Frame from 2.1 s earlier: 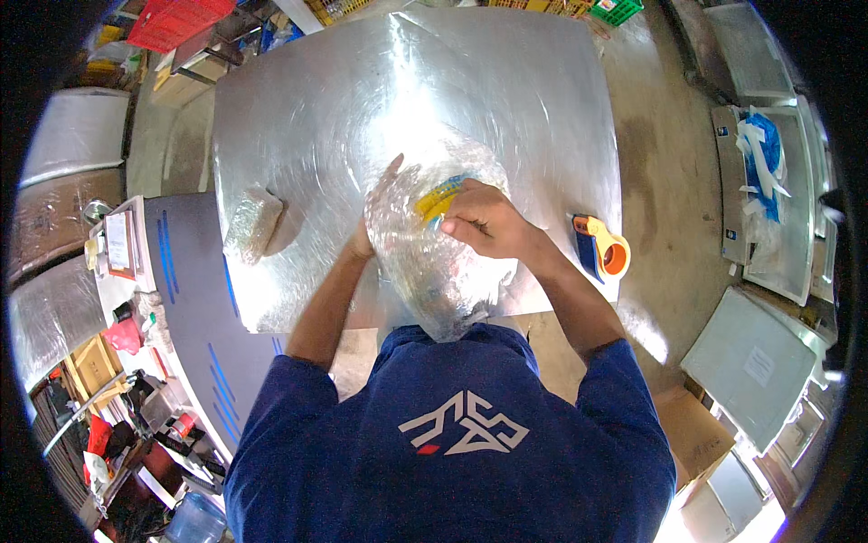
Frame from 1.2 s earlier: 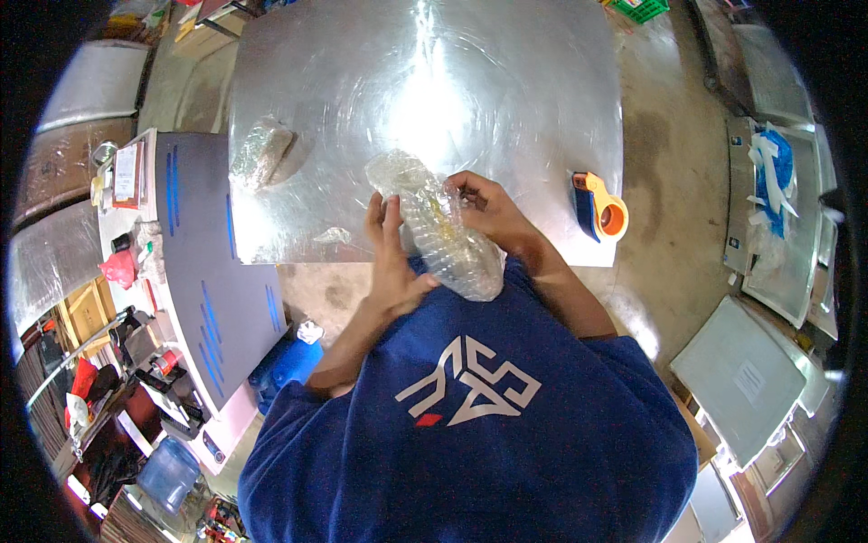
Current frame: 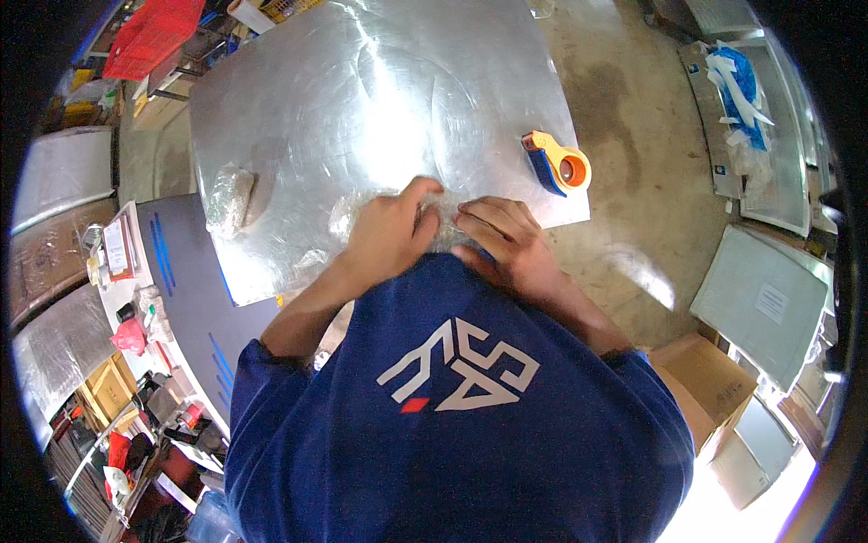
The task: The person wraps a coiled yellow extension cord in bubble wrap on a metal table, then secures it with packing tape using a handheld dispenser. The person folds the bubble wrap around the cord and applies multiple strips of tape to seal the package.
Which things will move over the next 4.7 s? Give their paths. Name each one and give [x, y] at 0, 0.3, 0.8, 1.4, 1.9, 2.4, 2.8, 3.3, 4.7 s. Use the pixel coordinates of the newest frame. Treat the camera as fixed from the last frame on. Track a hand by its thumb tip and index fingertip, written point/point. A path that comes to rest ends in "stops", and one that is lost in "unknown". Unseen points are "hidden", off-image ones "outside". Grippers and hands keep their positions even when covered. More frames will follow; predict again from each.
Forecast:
bubble-wrapped yellow extension cord: [434, 224] [442, 193] [436, 177] [434, 201] [429, 218] [414, 231] [409, 219] [416, 220] [438, 215]
left hand: [432, 210]/[434, 185] [455, 185]/[448, 142] [431, 195]/[432, 175] [434, 240]/[433, 214] [405, 260]/[413, 240] [411, 271]/[413, 251] [398, 253]/[397, 227] [403, 267]/[405, 247] [428, 225]/[416, 212]
right hand: [462, 246]/[462, 219] [481, 187]/[478, 171] [479, 165]/[472, 152] [463, 240]/[462, 218] [463, 239]/[478, 225] [435, 236]/[438, 216] [434, 216]/[438, 198] [438, 219]/[443, 201] [454, 225]/[458, 186]

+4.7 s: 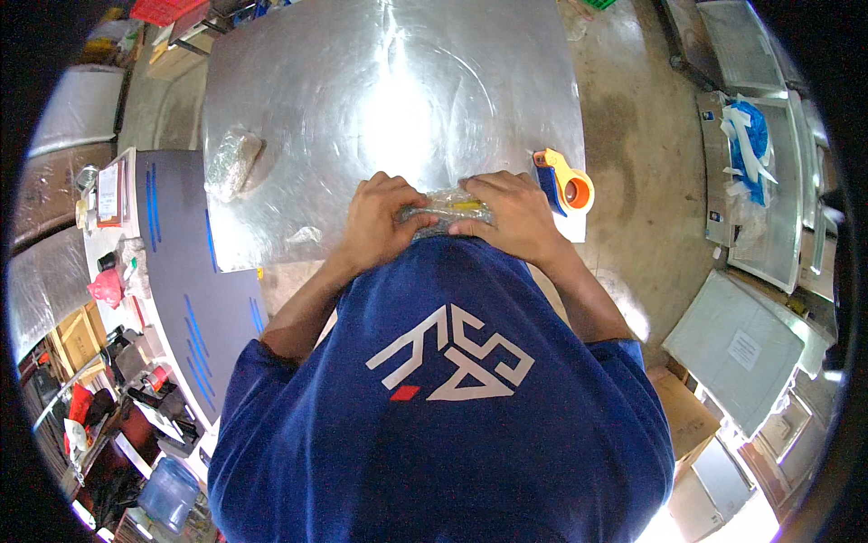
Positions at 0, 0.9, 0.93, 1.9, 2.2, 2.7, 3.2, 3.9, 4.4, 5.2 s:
bubble-wrapped yellow extension cord: [445, 213] [443, 202] [444, 201] [433, 162] [432, 162] [436, 156] [441, 149] [439, 145] [447, 147] [456, 160]
blue and orange tape dispenser: [562, 183] [562, 183] [562, 183] [561, 176] [564, 181] [500, 199] [467, 213] [453, 215] [455, 255] [435, 250]
left hand: [433, 222]/[423, 207] [437, 180]/[431, 173] [437, 181]/[430, 173] [442, 207]/[440, 187] [439, 212]/[442, 193] [454, 229]/[460, 220] [446, 221]/[450, 214] [441, 205]/[430, 160] [437, 206]/[451, 180] [416, 174]/[426, 149]
right hand: [459, 226]/[469, 188] [454, 193]/[456, 170] [454, 193]/[455, 173] [545, 190]/[564, 180] [544, 196]/[570, 187] [515, 201]/[513, 211] [481, 217]/[474, 223] [458, 196]/[451, 217] [457, 245]/[454, 263] [443, 252]/[450, 273]

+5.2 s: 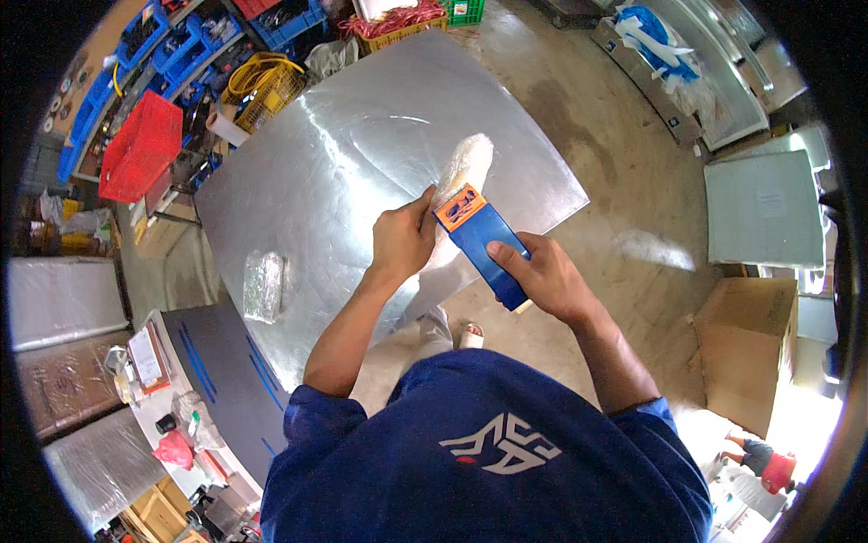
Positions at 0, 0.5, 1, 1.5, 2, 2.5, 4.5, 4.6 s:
bubble-wrapped yellow extension cord: [458, 183] [419, 232] [421, 237] [432, 234] [427, 232] [435, 222] [434, 239] [436, 238]
blue and orange tape dispenser: [486, 247] [437, 232] [429, 249] [460, 243] [533, 246] [527, 214] [518, 301] [519, 301]
left hand: [434, 210]/[431, 188] [386, 219]/[392, 211] [391, 227]/[404, 239] [417, 239]/[400, 239] [413, 234]/[386, 232] [455, 247]/[429, 207] [465, 250]/[460, 218] [466, 250]/[460, 217]
right hand: [492, 245]/[506, 271] [431, 224]/[451, 237] [426, 250]/[450, 252] [448, 244]/[484, 242] [523, 248]/[538, 231] [532, 204]/[523, 219] [515, 293]/[522, 317] [516, 294]/[523, 317]

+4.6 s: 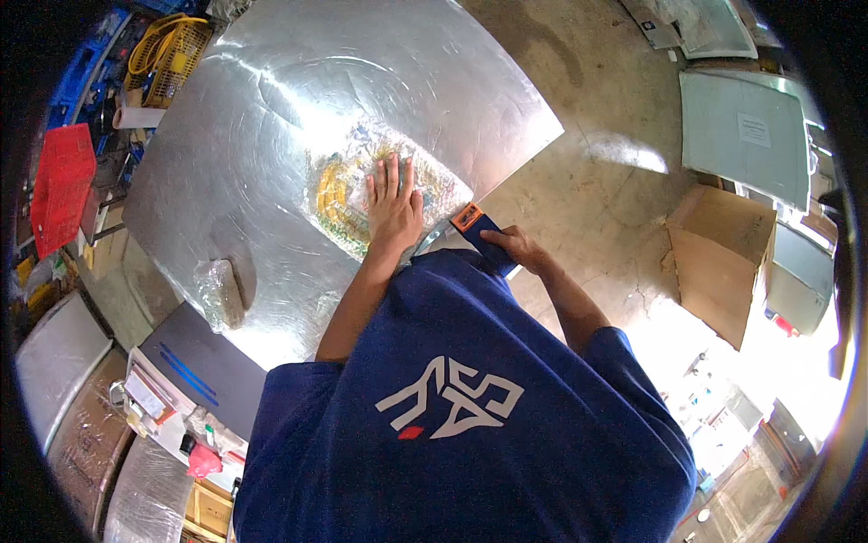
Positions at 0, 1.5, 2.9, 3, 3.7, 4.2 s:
bubble-wrapped yellow extension cord: [384, 187] [396, 147] [389, 208] [391, 205] [402, 194] [390, 197]
blue and orange tape dispenser: [486, 239] [503, 196] [425, 171] [431, 168] [448, 151] [511, 161]
left hand: [420, 194]/[407, 159] [437, 150]/[430, 114] [364, 152]/[348, 151] [368, 154]/[350, 154] [390, 147]/[361, 152] [361, 168]/[324, 165]
right hand: [482, 234]/[492, 253] [510, 194]/[525, 214] [416, 164]/[441, 175] [428, 168]/[452, 176] [437, 154]/[464, 138] [494, 170]/[521, 146]

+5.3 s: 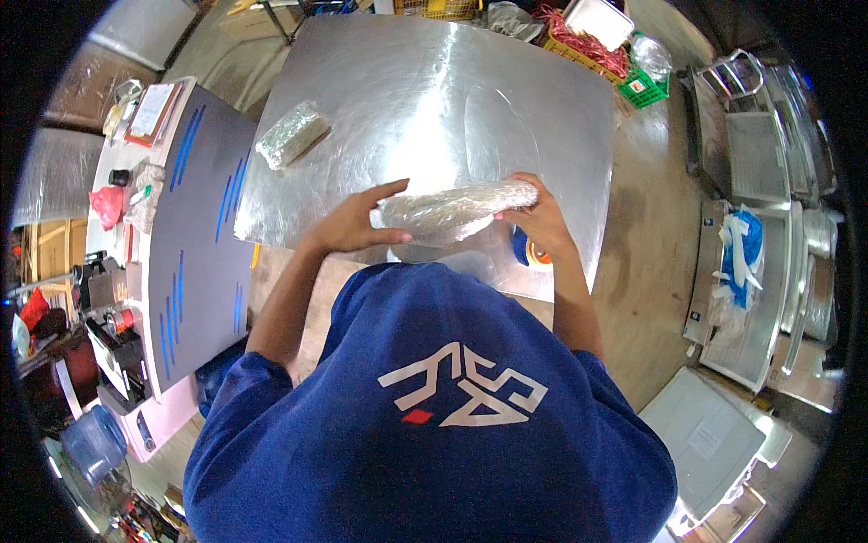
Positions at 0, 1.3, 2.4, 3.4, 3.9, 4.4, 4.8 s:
bubble-wrapped yellow extension cord: [452, 213] [427, 184] [424, 184] [425, 182] [427, 184] [435, 187] [441, 193]
blue and orange tape dispenser: [530, 247] [525, 235] [477, 226] [465, 226] [464, 226] [473, 237] [498, 268]
left hand: [406, 239]/[408, 180] [436, 255]/[446, 245] [445, 261]/[410, 193] [441, 254]/[387, 187] [440, 253]/[414, 199] [438, 250]/[422, 201] [438, 265]/[446, 224]
right hand: [496, 214]/[506, 179] [538, 229]/[527, 240] [473, 203]/[476, 224] [472, 201]/[488, 213] [476, 204]/[475, 223] [487, 215]/[484, 237] [518, 248]/[509, 265]

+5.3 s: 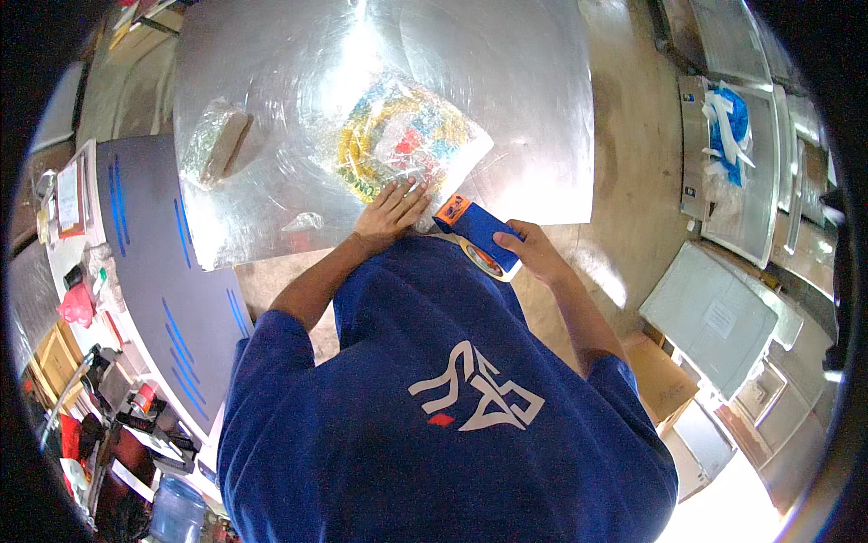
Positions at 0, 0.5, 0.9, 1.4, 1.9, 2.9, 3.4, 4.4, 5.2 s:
bubble-wrapped yellow extension cord: [404, 143] [404, 145] [432, 138] [421, 146] [379, 156] [371, 146] [367, 161] [426, 191] [462, 162]
blue and orange tape dispenser: [479, 236] [475, 239] [535, 251] [488, 230] [404, 200] [478, 217] [517, 165] [537, 174] [537, 174]
left hand: [410, 216]/[428, 197] [419, 212]/[427, 188] [429, 190]/[414, 156] [399, 174]/[383, 161] [324, 177]/[319, 157] [315, 142]/[308, 143] [339, 179]/[290, 156] [376, 225]/[359, 184] [391, 187]/[382, 174]
right hand: [493, 236]/[492, 243] [482, 246]/[480, 246] [557, 265]/[542, 261] [504, 240]/[497, 232] [412, 206]/[420, 201] [458, 211]/[485, 196] [509, 182]/[529, 169] [486, 207]/[486, 163] [512, 171]/[511, 152]

